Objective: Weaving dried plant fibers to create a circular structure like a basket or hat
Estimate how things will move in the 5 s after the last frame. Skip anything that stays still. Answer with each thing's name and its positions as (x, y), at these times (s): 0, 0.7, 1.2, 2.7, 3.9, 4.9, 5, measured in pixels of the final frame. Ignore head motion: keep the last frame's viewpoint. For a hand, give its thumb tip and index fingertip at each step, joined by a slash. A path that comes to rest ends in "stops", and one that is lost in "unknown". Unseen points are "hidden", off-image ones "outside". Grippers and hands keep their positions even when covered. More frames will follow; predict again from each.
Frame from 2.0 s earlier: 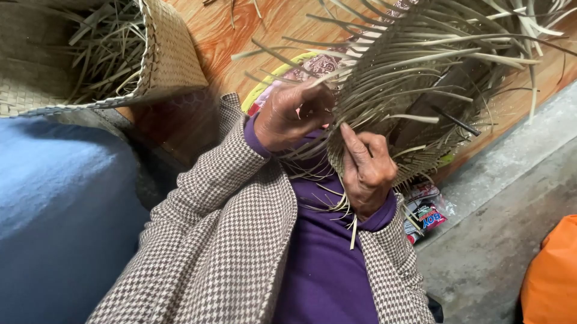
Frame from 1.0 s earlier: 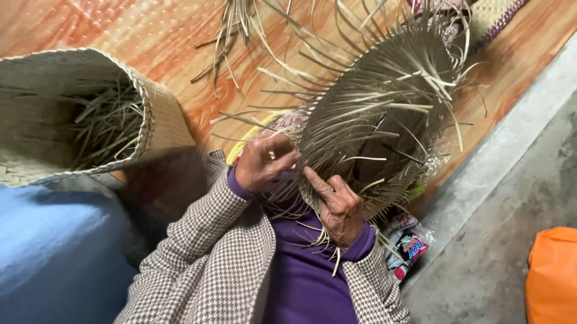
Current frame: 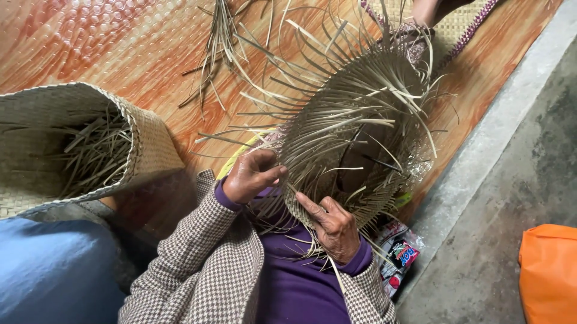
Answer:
partly woven straw basket with loose fiber ends: (356, 140) (356, 140) (357, 131) (356, 136) (349, 136) stops
left hand: (290, 172)/(275, 180) (285, 174)/(276, 176) (293, 185)/(279, 179) (294, 178)/(281, 183) (285, 162)/(290, 169) (293, 174)/(287, 179) (292, 174)/(288, 177)
right hand: (310, 212)/(296, 196) (316, 223)/(307, 205) (325, 218)/(311, 201) (327, 218)/(314, 204) (305, 195)/(293, 183) (304, 191)/(292, 181) (303, 189)/(292, 181)

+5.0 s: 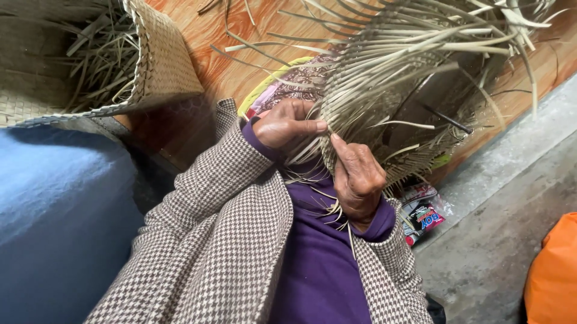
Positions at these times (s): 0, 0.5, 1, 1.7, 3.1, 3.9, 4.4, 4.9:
partly woven straw basket with loose fiber ends: (415, 81) (414, 82) (414, 82) (415, 82) (409, 79) (422, 72) (416, 68) (406, 73)
left hand: (329, 126)/(323, 128) (326, 121)/(313, 127) (326, 122)/(316, 132) (327, 127)/(318, 133) (318, 125)/(317, 127) (312, 125)/(315, 127) stops

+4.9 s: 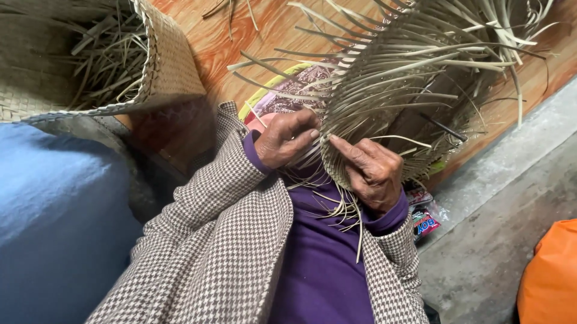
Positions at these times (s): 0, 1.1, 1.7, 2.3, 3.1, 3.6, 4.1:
right hand: (346, 154)/(331, 137) (346, 148)/(331, 133) (341, 149)/(330, 138) stops

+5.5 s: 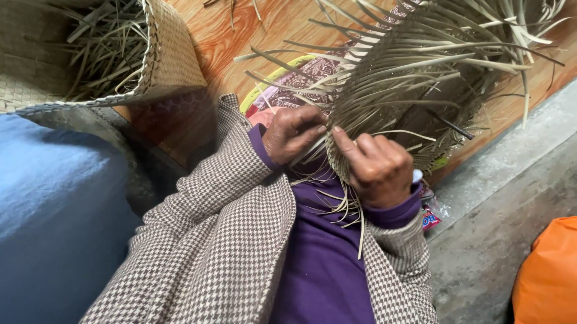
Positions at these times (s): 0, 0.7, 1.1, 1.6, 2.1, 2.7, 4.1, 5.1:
left hand: (327, 130)/(328, 127) (328, 130)/(330, 127) (326, 130)/(329, 133) (316, 127)/(320, 132) (324, 134)/(327, 134) (305, 188)/(308, 187) (316, 127)/(315, 126) (334, 127)/(330, 128)
right hand: (352, 143)/(336, 131) (347, 142)/(337, 130) (340, 138)/(334, 134) stops

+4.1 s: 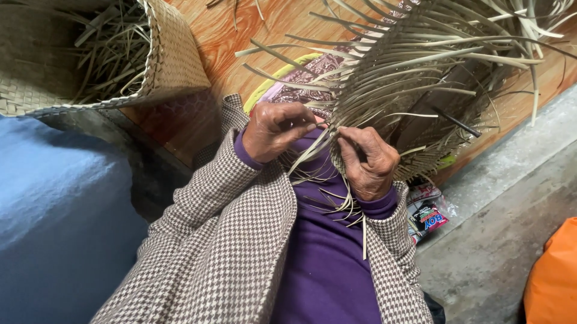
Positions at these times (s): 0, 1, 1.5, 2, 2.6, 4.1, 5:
partly woven straw basket with loose fiber ends: (424, 79) (425, 81) (425, 82) (426, 83) (426, 89) (422, 96) (423, 101)
left hand: (315, 126)/(315, 126) (333, 127)/(330, 127) (328, 124)/(325, 115) (327, 109)/(323, 113) (331, 113)/(329, 123) (341, 136)/(328, 141) (337, 131)/(328, 139)
right hand: (339, 135)/(337, 130) (337, 136)/(338, 130) (343, 142)/(341, 135) (360, 149)/(345, 132) (370, 175)/(352, 159) (384, 193)/(377, 178) (398, 187)/(395, 179)

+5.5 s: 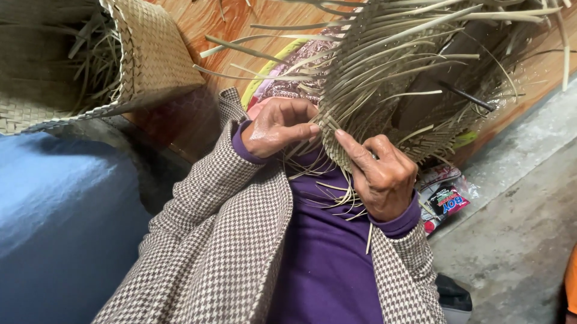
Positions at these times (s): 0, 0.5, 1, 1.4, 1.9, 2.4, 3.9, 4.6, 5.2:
left hand: (319, 132)/(322, 127) (321, 130)/(323, 128) (326, 125)/(317, 135) (328, 127)/(325, 128) (320, 128)/(322, 126) (318, 128)/(320, 128) (310, 122)/(319, 124) (306, 160)/(311, 160) (320, 126)/(317, 122)
right hand: (352, 148)/(338, 134) (347, 144)/(333, 130) (347, 141)/(329, 129) (345, 136)/(336, 134) (346, 137)/(335, 132) (345, 140)/(331, 132) (335, 130)/(334, 129) stops

